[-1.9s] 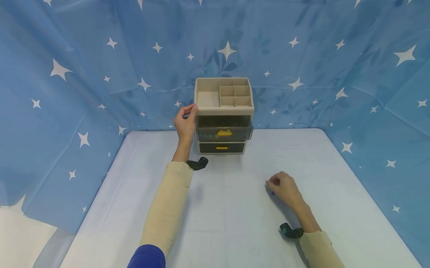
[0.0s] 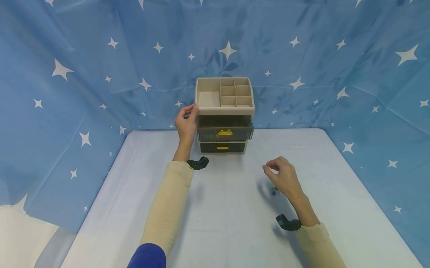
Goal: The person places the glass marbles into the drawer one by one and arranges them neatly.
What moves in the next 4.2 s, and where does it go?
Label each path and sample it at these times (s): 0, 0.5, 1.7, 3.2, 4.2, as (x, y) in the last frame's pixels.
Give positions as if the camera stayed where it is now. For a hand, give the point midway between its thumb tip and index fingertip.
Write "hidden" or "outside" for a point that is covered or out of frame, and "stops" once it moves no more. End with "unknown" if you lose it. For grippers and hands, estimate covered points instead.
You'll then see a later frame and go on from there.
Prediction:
pale glass marble: (264, 166) (261, 161) (252, 132) (243, 125) hidden
right hand: (270, 167) (267, 161) (256, 132) (248, 125) (250, 125)

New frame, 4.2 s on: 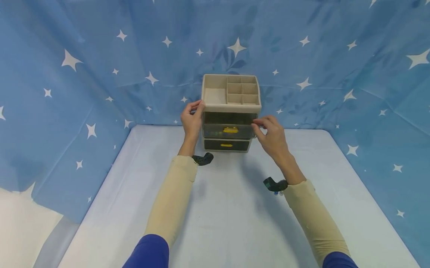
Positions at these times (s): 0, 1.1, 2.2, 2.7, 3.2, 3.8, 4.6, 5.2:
right hand: (257, 124) (268, 133) (274, 146) (278, 151) (280, 157) (282, 166) (283, 177) (285, 183)

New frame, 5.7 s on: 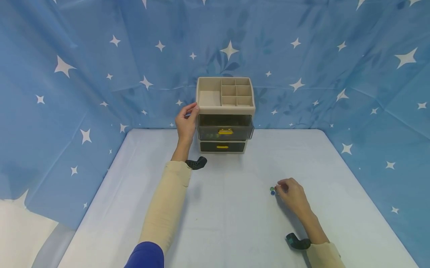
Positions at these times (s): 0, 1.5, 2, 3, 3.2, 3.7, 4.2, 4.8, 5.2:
amber glass marble: (276, 188) (277, 185) (276, 180) (271, 170) (271, 167) (266, 160) (262, 151) (259, 142) (258, 137)
right hand: (282, 187) (281, 184) (281, 180) (277, 170) (276, 168) (271, 160) (267, 151) (264, 143) (263, 137)

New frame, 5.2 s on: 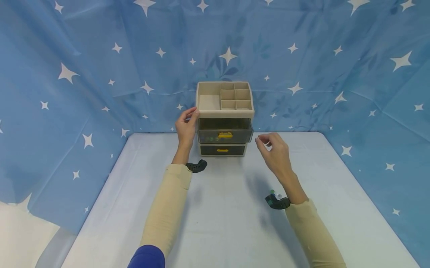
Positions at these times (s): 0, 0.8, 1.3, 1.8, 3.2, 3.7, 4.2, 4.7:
amber glass marble: (257, 139) (251, 129) (249, 128) (249, 128) hidden hidden hidden hidden
right hand: (262, 140) (255, 129) (253, 128) (253, 128) (259, 135) (262, 140) (265, 147) (268, 152)

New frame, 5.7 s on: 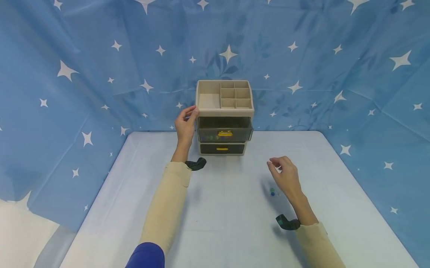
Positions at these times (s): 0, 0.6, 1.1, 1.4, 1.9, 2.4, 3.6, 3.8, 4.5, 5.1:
right hand: (273, 162) (274, 170) (276, 177) (277, 180) (277, 186) (276, 189) (276, 191) (276, 191) (275, 187) (273, 184)

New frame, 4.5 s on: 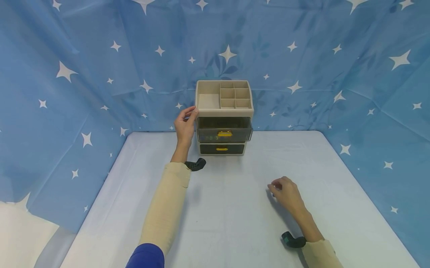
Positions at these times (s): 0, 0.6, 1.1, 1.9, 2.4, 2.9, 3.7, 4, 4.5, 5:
green glass marble: (269, 186) (267, 183) (266, 180) (264, 171) (262, 167) (259, 161) (257, 144) (255, 137) (250, 127) (246, 126)
right hand: (275, 187) (273, 184) (272, 181) (269, 172) (267, 167) (265, 161) (263, 144) (261, 137) (255, 128) (251, 126)

